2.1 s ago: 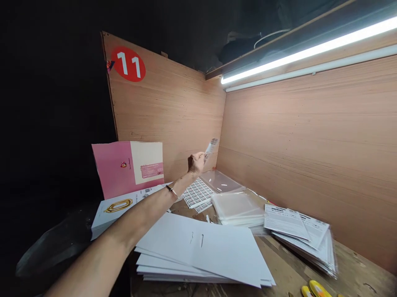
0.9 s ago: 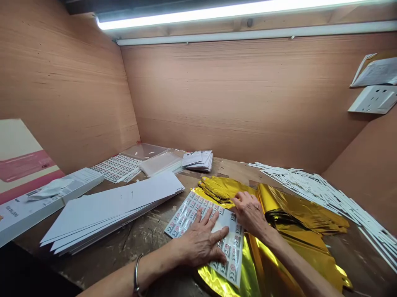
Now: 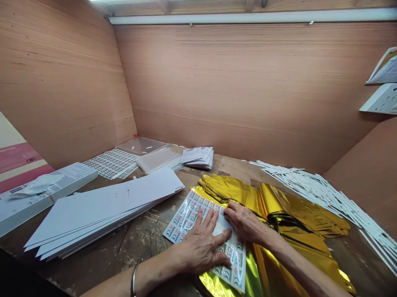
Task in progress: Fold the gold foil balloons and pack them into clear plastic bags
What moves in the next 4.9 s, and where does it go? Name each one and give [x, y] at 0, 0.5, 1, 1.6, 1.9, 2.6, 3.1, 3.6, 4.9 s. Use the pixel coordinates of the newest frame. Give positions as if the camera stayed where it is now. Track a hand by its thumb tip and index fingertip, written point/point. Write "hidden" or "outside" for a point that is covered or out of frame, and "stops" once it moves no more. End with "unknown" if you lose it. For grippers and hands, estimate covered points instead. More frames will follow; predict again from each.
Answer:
sheet of CE warning stickers: [208, 235] [209, 232] [210, 225] [210, 224] [210, 229] [213, 239] [213, 238] [215, 234] [210, 235]
gold foil balloon: [236, 191] [236, 191] [238, 188] [238, 188] [240, 189] [236, 189] [242, 193] [248, 193] [299, 209]
left hand: [233, 268]/[233, 230] [233, 272]/[232, 231] [227, 246]/[227, 220] [224, 228]/[218, 213] [228, 233]/[221, 220] [231, 233]/[227, 218] [215, 205]/[215, 199] [223, 203]/[223, 193] [246, 252]/[245, 231]
right hand: [229, 215]/[228, 219] [230, 194]/[229, 200] [218, 177]/[215, 179] [210, 182]/[212, 186] [217, 184]/[214, 183] [247, 219]/[242, 222] [220, 193]/[214, 193] [222, 184]/[222, 189] [310, 219]/[303, 218]

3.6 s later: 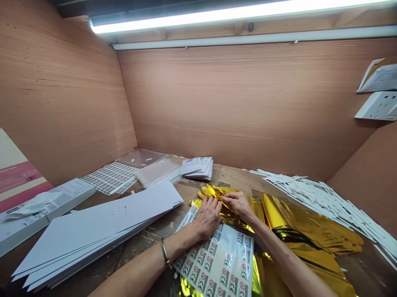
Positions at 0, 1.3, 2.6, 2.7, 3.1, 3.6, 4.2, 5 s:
sheet of CE warning stickers: [216, 254] [211, 256] [208, 253] [208, 251] [209, 244] [211, 244] [210, 249] [210, 249]
gold foil balloon: [249, 206] [305, 223] [310, 225] stops
gold foil balloon: hidden [233, 202] [233, 202] [233, 202] [243, 202] [243, 201] [242, 203] [246, 204]
left hand: [224, 218]/[224, 207] [250, 277]/[248, 251] outside/[251, 259] outside/[251, 254] [231, 272]/[225, 240] [227, 268]/[222, 244] [201, 199]/[202, 203] [206, 203]/[214, 199]
right hand: [222, 197]/[222, 202] [316, 236]/[309, 235] [242, 210]/[244, 217] [234, 201]/[233, 205] [219, 191]/[216, 195] [210, 194]/[210, 198] [208, 200]/[209, 202] [212, 189]/[214, 195]

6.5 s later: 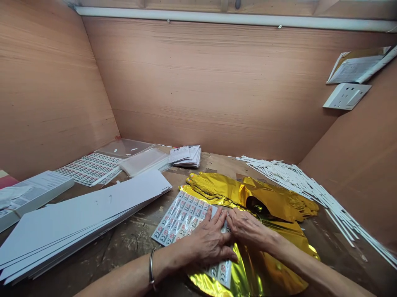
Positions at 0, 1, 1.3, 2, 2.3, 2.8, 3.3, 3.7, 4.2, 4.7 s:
sheet of CE warning stickers: [195, 232] [199, 224] [199, 224] [200, 221] [198, 231] [198, 231] [198, 231] [197, 234] stops
gold foil balloon: [220, 186] [223, 189] [225, 186] [226, 184] [224, 185] [231, 186] [255, 191] [277, 195] stops
left hand: [239, 261]/[239, 234] [217, 235]/[218, 225] [214, 230]/[215, 223] [206, 211]/[204, 207] [192, 190]/[192, 194] [203, 191]/[204, 185] [207, 195]/[204, 193] [236, 255]/[234, 219] [237, 256]/[233, 215] [237, 256]/[231, 212]
right hand: [235, 225]/[230, 226] [204, 172]/[203, 176] [202, 174]/[201, 177] [197, 185]/[199, 186] [198, 186]/[196, 188] [199, 175]/[203, 181] unknown

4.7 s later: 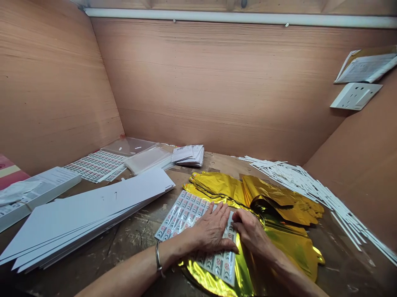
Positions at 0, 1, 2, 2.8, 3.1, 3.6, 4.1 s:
sheet of CE warning stickers: [198, 231] [199, 220] [197, 223] [204, 235] [200, 233] stops
gold foil balloon: [220, 184] [218, 185] [227, 184] [277, 179] [282, 196] stops
left hand: [240, 254]/[234, 211] [220, 236]/[217, 211] [192, 188]/[193, 196] [219, 215]/[218, 205] outside/[246, 258] [236, 295]/[244, 264] outside/[246, 263]
right hand: [236, 223]/[236, 225] [200, 174]/[200, 173] [202, 184]/[198, 186] [293, 173]/[299, 179] [257, 227]/[251, 222] [232, 234]/[228, 234] [241, 231]/[241, 233]

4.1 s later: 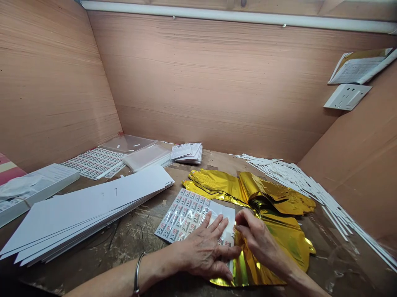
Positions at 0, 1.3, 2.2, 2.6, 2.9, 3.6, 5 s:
sheet of CE warning stickers: [198, 227] [198, 215] [199, 223] [199, 223] [200, 232] [199, 229] [197, 230]
gold foil balloon: [217, 181] [226, 180] [228, 181] [231, 174] [273, 184] [278, 194] [278, 194]
left hand: [235, 284]/[244, 254] [213, 230]/[213, 221] [204, 187]/[206, 181] [204, 192]/[201, 190] [209, 201]/[208, 194] [217, 281]/[226, 244] [217, 281]/[226, 243]
right hand: [239, 224]/[239, 226] [204, 172]/[200, 174] [206, 177]/[205, 180] [227, 163]/[230, 162] [295, 180]/[302, 182] [218, 225]/[213, 224] [214, 223]/[212, 228]

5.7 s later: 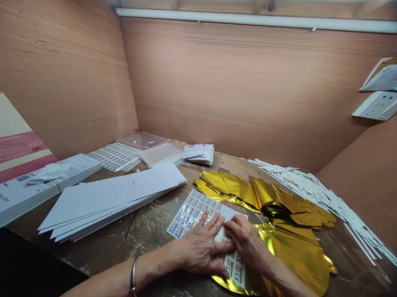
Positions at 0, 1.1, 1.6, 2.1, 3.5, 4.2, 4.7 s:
sheet of CE warning stickers: [210, 229] [210, 226] [209, 221] [208, 220] [211, 232] stops
gold foil balloon: [230, 186] [230, 186] [223, 180] [235, 180] hidden [307, 212] [307, 212]
left hand: [230, 283]/[237, 247] [231, 268]/[239, 245] [218, 242]/[224, 224] [218, 239]/[224, 228] [220, 199]/[216, 198] outside/[249, 271] outside/[248, 274]
right hand: [230, 227]/[227, 233] [222, 184]/[223, 186] [211, 172]/[211, 173] [211, 173]/[210, 176] unknown

